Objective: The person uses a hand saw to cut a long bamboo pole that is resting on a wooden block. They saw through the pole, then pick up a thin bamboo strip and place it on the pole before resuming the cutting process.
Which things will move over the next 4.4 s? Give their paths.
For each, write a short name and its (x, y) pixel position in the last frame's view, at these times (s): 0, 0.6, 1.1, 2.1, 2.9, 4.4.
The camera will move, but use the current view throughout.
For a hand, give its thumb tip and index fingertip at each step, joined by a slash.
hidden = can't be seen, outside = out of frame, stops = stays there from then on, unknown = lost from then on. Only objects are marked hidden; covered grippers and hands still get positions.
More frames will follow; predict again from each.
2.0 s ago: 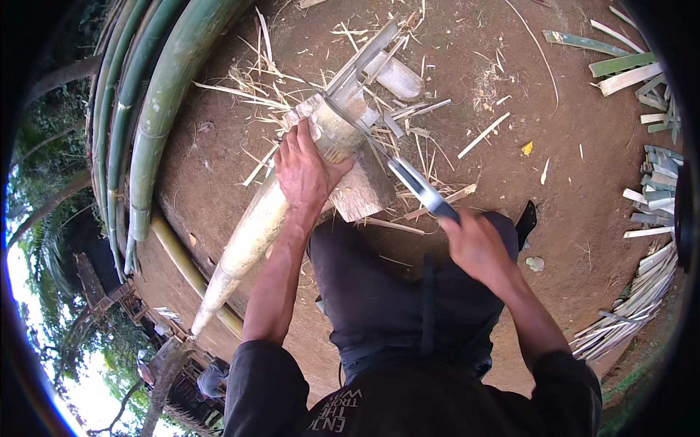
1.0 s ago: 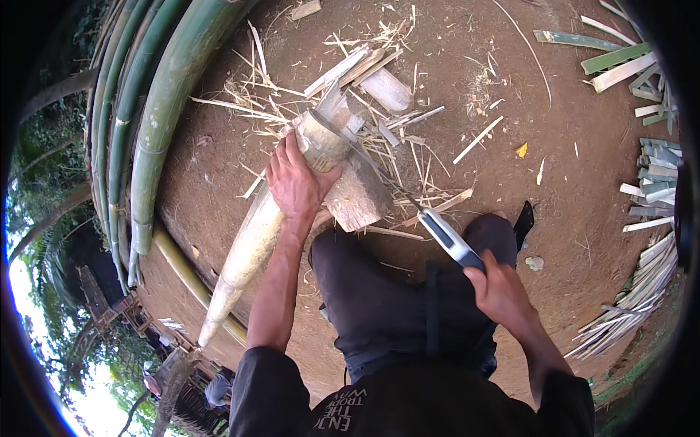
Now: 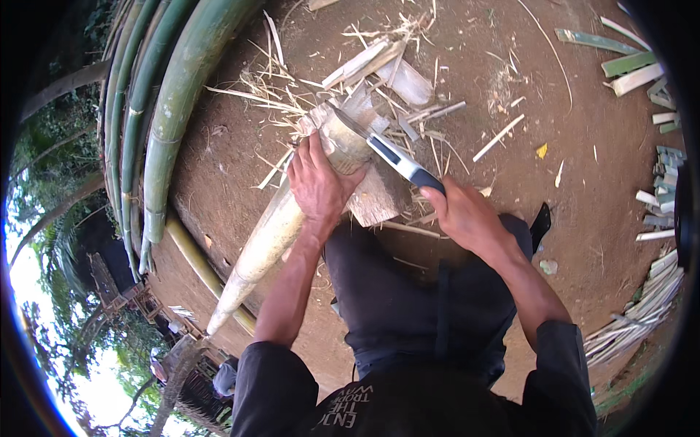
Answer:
long pale bamboo pole: (276, 226) (279, 225) (269, 224) (276, 239) (287, 244) (280, 245)
hand saw with white and black handle: (378, 143) (395, 163) (381, 152) (407, 167) (409, 168) (426, 157)
left hand: (358, 165)/(310, 128) (360, 160)/(309, 128) (345, 160)/(297, 127) (370, 183)/(326, 138) (375, 184)/(327, 143) (365, 203)/(331, 152)
right hand: (425, 194)/(447, 195) (441, 214)/(458, 217) (430, 200)/(448, 203) (446, 213)/(462, 217) (448, 222)/(452, 232) (474, 210)/(467, 220)

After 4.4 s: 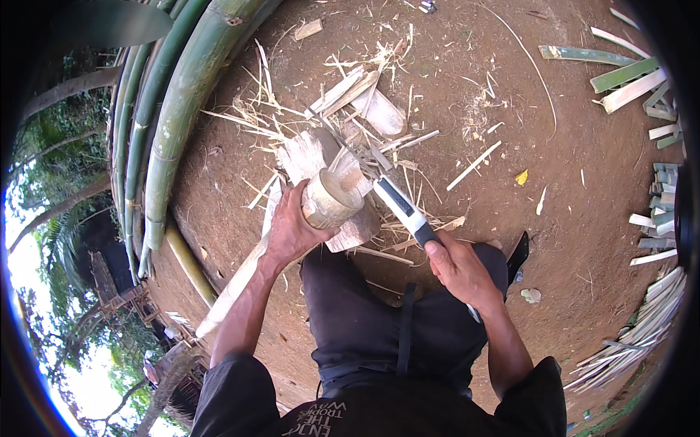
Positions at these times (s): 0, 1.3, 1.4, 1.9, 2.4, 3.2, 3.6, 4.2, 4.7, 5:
long pale bamboo pole: (254, 262) (251, 261) (251, 262) (257, 264) (240, 254) (232, 259) (237, 255) (240, 252) (239, 249) (245, 253)
hand saw with white and black handle: (386, 189) (391, 229) (408, 247) (368, 191) (394, 225) (381, 226) (398, 228) (389, 224) (379, 218) (387, 226)
left hand: (334, 229)/(305, 180) (341, 214)/(302, 170) (343, 215)/(302, 172) (351, 223)/(315, 177) (318, 196)/(286, 157) (324, 202)/(299, 154) (329, 192)/(296, 148) (335, 195)/(301, 154) stops
right hand: (428, 242)/(429, 251) (419, 278)/(438, 279) (432, 297)/(450, 296) (400, 242)/(414, 251) (422, 275)/(437, 275) (404, 287)/(424, 284) (414, 290)/(431, 289) (407, 283)/(426, 286) (398, 280)/(418, 285) (403, 289)/(423, 294)

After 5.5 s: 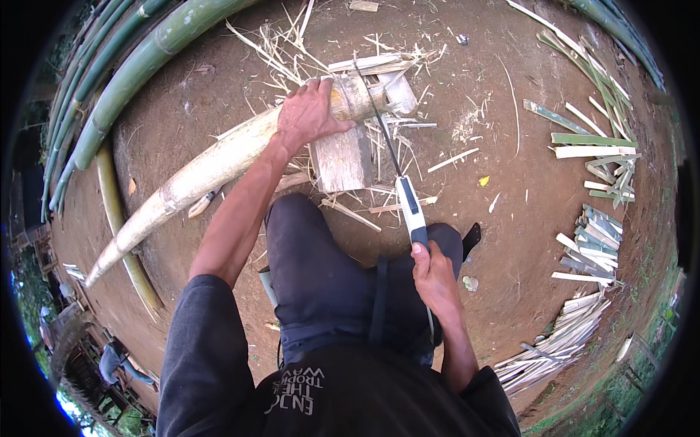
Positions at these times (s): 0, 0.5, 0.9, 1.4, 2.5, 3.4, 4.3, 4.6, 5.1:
hand saw with white and black handle: (406, 189) (421, 207) (423, 218) (393, 127) (397, 134) (399, 150) (434, 240) (395, 138) (423, 224)
left hand: (352, 126)/(325, 81) (354, 130)/(326, 90) (356, 123)/(328, 81) (361, 123)/(336, 79) (358, 123)/(335, 82) (353, 127)/(330, 87) (354, 127)/(331, 86) (359, 134)/(334, 92) (349, 125)/(327, 89)
right hand: (417, 243)/(421, 256) (428, 246)/(432, 255) (430, 255)/(432, 260) (412, 196)/(421, 208) (409, 183)/(417, 197) (412, 203)/(415, 215) (434, 271)/(433, 273) (411, 207)/(418, 212) (428, 263)/(429, 268)

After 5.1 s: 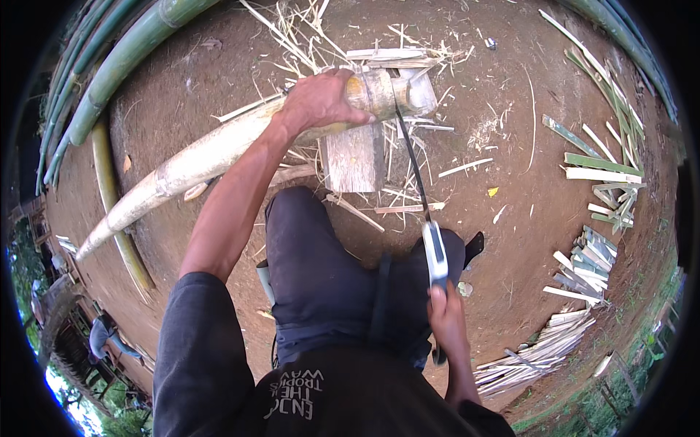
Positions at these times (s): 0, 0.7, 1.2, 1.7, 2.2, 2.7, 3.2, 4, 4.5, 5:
long pale bamboo pole: (215, 153) (220, 147) (215, 153) (217, 148) (221, 146) (220, 148) (224, 141) (218, 145) stops
hand saw with white and black handle: (432, 235) (414, 128) (433, 206) (440, 262) (440, 261) (429, 203) (418, 145) (422, 193) (416, 140) (410, 122)
right hand: (433, 277)/(432, 279) (424, 203)/(424, 215) (439, 264)/(430, 270) (437, 289)/(434, 288) (439, 295)/(428, 300) (432, 246)/(427, 260) (427, 213)/(420, 233) (426, 241)/(422, 253) (420, 196)/(421, 215) (420, 191)/(413, 212)

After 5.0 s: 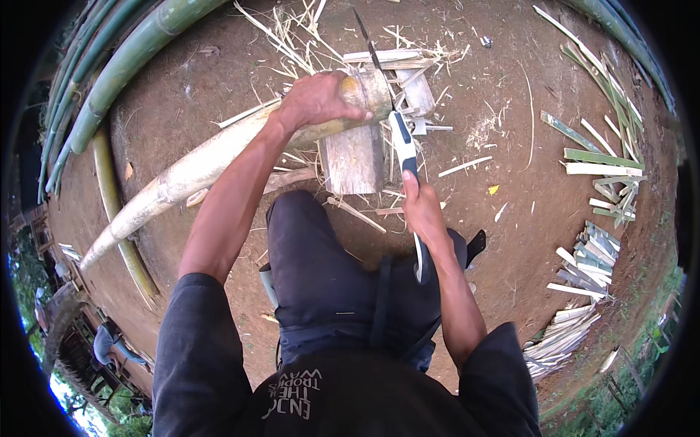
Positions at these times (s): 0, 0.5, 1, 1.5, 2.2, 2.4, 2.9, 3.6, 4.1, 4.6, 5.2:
long pale bamboo pole: (211, 156) (208, 161) (209, 165) (210, 170) (218, 166) (213, 166) (207, 169) (209, 160) (211, 171) (220, 178) (220, 164)
hand saw with white and black handle: (398, 123) (403, 149) (411, 186) (420, 204) (423, 220) (403, 154) (423, 216) (401, 132) (408, 161) (414, 179) (438, 252)
left hand: (364, 115)/(335, 91) (361, 117)/(333, 101) (358, 114)/(330, 91) (364, 124)/(337, 109) (355, 138)/(335, 86) (357, 128)/(332, 82) (354, 129)/(330, 80) (356, 122)/(332, 75) (363, 138)/(339, 91) (365, 141)/(350, 99) (358, 133)/(336, 83)
right hand: (412, 191)/(408, 212) (416, 217)/(414, 235) (424, 242)/(424, 254) (424, 253)/(419, 267) (428, 257)/(424, 270) (418, 219)/(416, 235) (427, 265)/(425, 274) (412, 198)/(416, 210) (409, 212)/(406, 226) (423, 229)/(417, 245) (441, 299)/(436, 307)

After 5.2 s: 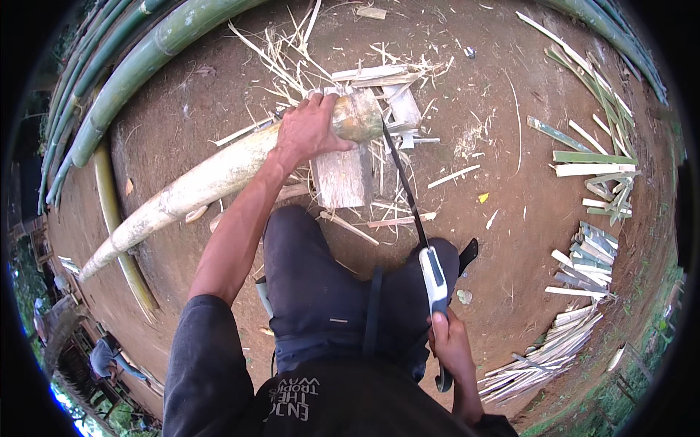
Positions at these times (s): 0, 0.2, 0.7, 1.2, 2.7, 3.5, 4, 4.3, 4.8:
long pale bamboo pole: (219, 175) (218, 176) (212, 180) (211, 175) (211, 166) (213, 180) (246, 174) (233, 184) (184, 215)
hand saw with white and black handle: (430, 260) (397, 167) (432, 268) (427, 266) (395, 132) (487, 174) (495, 187) stops
left hand: (350, 146)/(328, 99) (357, 146)/(334, 98) (351, 147)/(330, 96) (355, 143)/(329, 97) (356, 127)/(327, 86) (347, 144)/(328, 93) (339, 154)/(323, 106) (352, 158)/(335, 112) (274, 193)/(262, 178)
right hand: (434, 305)/(429, 315) (413, 224)/(414, 236) (430, 315)/(429, 321) (427, 303)/(425, 308) (407, 199)/(410, 217) (487, 211)/(496, 218) (482, 202)/(485, 202) (379, 132)/(392, 121) (387, 121)/(405, 112)

